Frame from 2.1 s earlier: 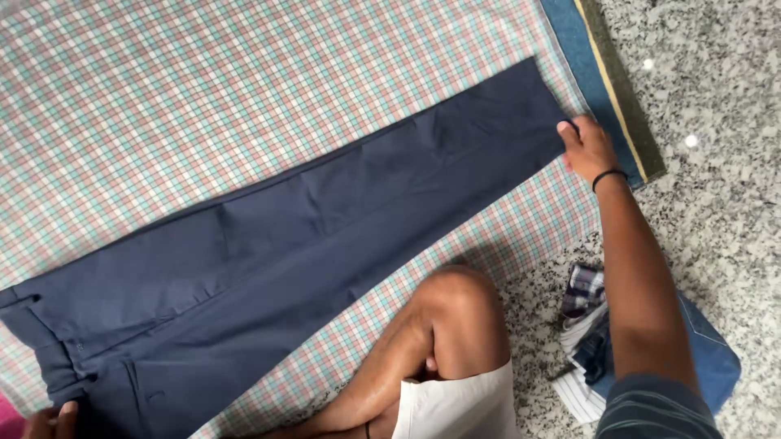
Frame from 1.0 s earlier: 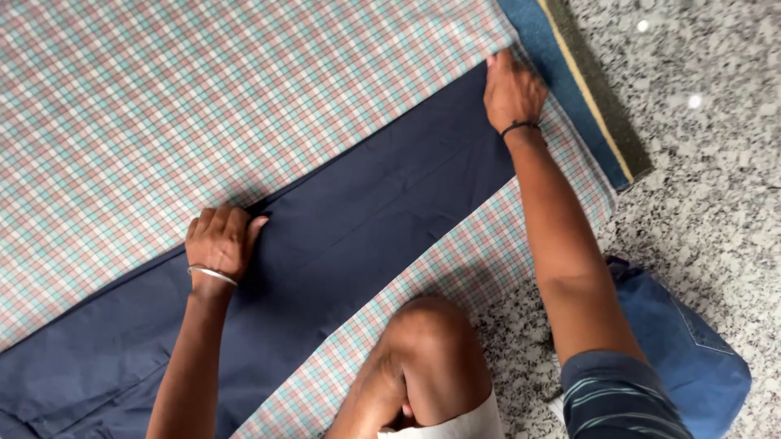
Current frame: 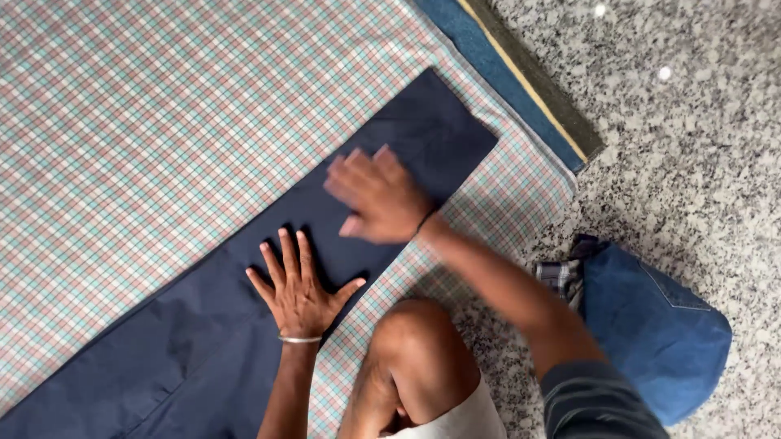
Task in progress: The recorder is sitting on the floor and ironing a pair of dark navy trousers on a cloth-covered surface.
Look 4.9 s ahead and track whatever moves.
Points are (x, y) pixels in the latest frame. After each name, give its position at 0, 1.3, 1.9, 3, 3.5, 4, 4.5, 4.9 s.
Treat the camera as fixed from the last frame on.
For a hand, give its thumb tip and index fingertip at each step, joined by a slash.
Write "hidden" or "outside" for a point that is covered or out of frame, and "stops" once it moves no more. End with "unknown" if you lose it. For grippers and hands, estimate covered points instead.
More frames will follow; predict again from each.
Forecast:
dark navy trousers: (232, 311) (322, 284) (298, 299) (236, 309) (241, 275) (283, 272) stops
left hand: (359, 277)/(298, 234) outside outside (131, 389)/(44, 379) (311, 363)/(288, 323) (307, 344)/(309, 325) (129, 417)/(109, 408) (103, 430)/outside
right hand: (344, 231)/(336, 184) (319, 252)/(304, 218) (194, 415)/(155, 390) (412, 137)/(413, 87) (458, 121)/(477, 116) (445, 125)/(460, 122) (274, 405)/(259, 400) (302, 293)/(294, 266)

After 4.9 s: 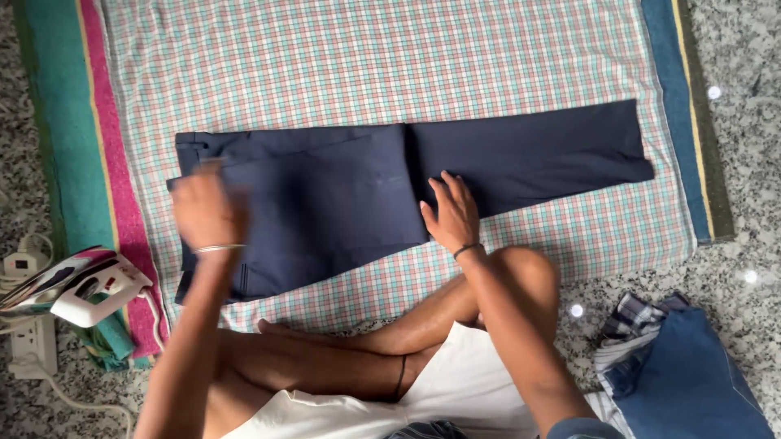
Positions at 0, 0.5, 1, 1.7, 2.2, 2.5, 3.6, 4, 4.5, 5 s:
dark navy trousers: (403, 185) (387, 184) (391, 188) (364, 169) (397, 155) (403, 156) (388, 184) stops
left hand: (247, 191)/(218, 167) (322, 188)/(296, 140) (176, 232)/(146, 198) (374, 199)/(343, 154) (456, 227)/(461, 193) (460, 212)/(465, 206) (484, 259)/(503, 226) (511, 207)/(533, 175) (482, 252)/(502, 229) (315, 239)/(276, 227)
right hand: (424, 202)/(433, 178) (418, 212)/(426, 180) (405, 218)/(415, 184) (484, 157)/(502, 113) (680, 127)/(693, 138) (649, 169)/(653, 173) (518, 165)/(545, 119) (595, 146)/(635, 110) (521, 163)/(545, 120) (547, 144)/(585, 112)

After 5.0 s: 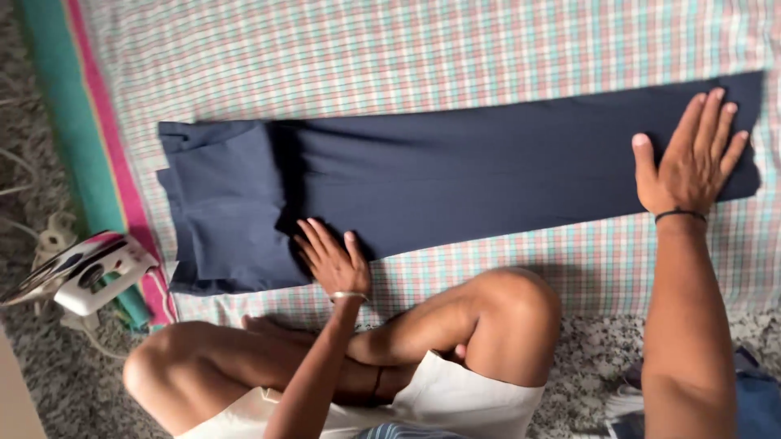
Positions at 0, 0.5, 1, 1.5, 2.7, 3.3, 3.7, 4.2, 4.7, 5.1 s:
dark navy trousers: (427, 180) (448, 195) (419, 220) (421, 225) (389, 208) (400, 186) (407, 182) (402, 202) stops
left hand: (349, 233)/(310, 219) (263, 166)/(271, 151) (258, 252)/(256, 247) (210, 162)/(197, 145) (278, 199)/(249, 147) (472, 252)/(487, 200) (498, 276)/(535, 254) (504, 310)/(541, 301) (487, 252)/(514, 214) (509, 291)/(534, 273)
right hand: (638, 137)/(704, 95) (378, 202)/(365, 175) (309, 199)/(285, 177) (245, 162)/(217, 129) (297, 208)/(295, 160) outside outside (522, 201)/(526, 169) (690, 173)/(779, 113) (500, 220)/(516, 168)

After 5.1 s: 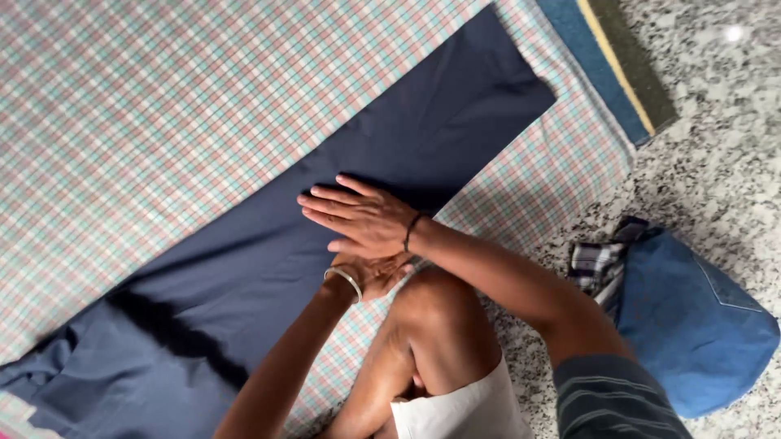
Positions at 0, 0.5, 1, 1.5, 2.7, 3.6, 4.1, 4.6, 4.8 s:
dark navy trousers: (281, 244) (281, 244) (281, 244) (281, 244) (275, 277) (248, 250) stops
left hand: (404, 270)/(415, 243) (440, 177)/(428, 133) (268, 366)/(230, 374) (203, 404)/(169, 420) (162, 342)/(157, 359) (196, 267)/(143, 254) (280, 235)/(231, 194) (299, 203)/(231, 158) (296, 204)/(225, 165)
right hand: (346, 225)/(326, 179) (439, 119)/(448, 63) (407, 110)/(417, 52) (251, 310)/(224, 309) (146, 300)/(125, 288) (249, 232)/(227, 192) (300, 230)/(281, 184) (411, 58)/outside (408, 62)/outside

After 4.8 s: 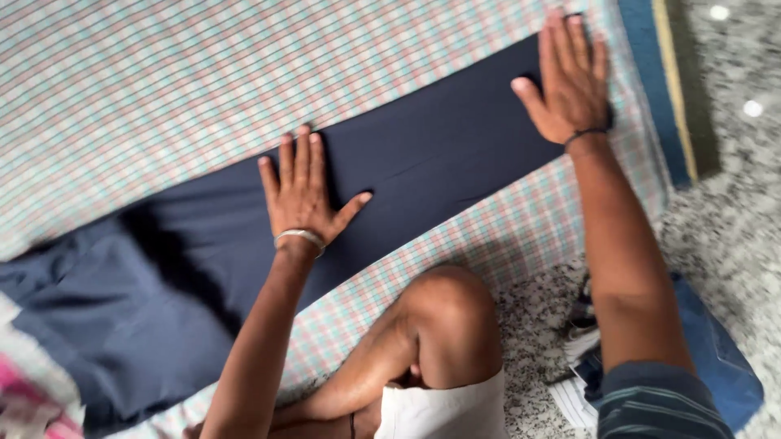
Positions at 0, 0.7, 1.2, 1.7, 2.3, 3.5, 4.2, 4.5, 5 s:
dark navy trousers: (299, 217) (299, 217) (299, 217) (315, 238) (316, 251) (320, 253) (329, 252) (317, 265) (295, 259)
left hand: (368, 195)/(309, 136) (269, 283)/(208, 290) (308, 373)/(300, 358) (159, 285)/(158, 279) (96, 292)/(82, 274) (45, 296)/(16, 304) (38, 264)/(6, 265) (3, 276)/outside (17, 288)/outside
right hand: (516, 83)/(547, 24) (511, 89)/(542, 39) (326, 269)/(314, 246) (259, 318)/(240, 293) (144, 298)/(126, 282) (145, 342)/(143, 310) (141, 342)/(130, 305) (148, 339)/(141, 297) (124, 279)/(108, 236)

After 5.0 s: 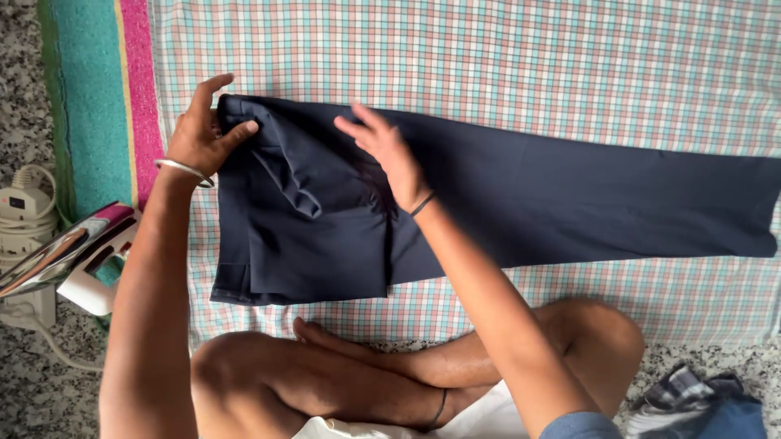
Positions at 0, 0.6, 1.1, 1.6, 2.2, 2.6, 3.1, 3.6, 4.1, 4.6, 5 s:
dark navy trousers: (494, 201) (483, 188) (484, 203) (483, 194) stops
white and pink clothes iron: (83, 259) (83, 259) (83, 259) (83, 259) (83, 259) (83, 259) (111, 324) (478, 191) (518, 172) (606, 151) (603, 148)
left hand: (259, 136)/(234, 86) (342, 204)/(345, 177) (357, 194)/(349, 171) (480, 212)/(454, 154) (536, 284)/(558, 246) (351, 393)/(353, 371) (254, 433)/(236, 425) outside/(361, 438) (459, 198)/(445, 158) (481, 165)/(461, 118) (478, 160)/(462, 116)
right hand: (369, 158)/(354, 117) (361, 110)/(376, 93) (378, 191)/(386, 148) (510, 200)/(531, 144) (743, 148)/outside (465, 215)/(468, 208) (150, 297)/(173, 274) (456, 136)/(483, 133) (494, 139)/(519, 137) (594, 122)/(627, 118) (582, 158)/(629, 119)

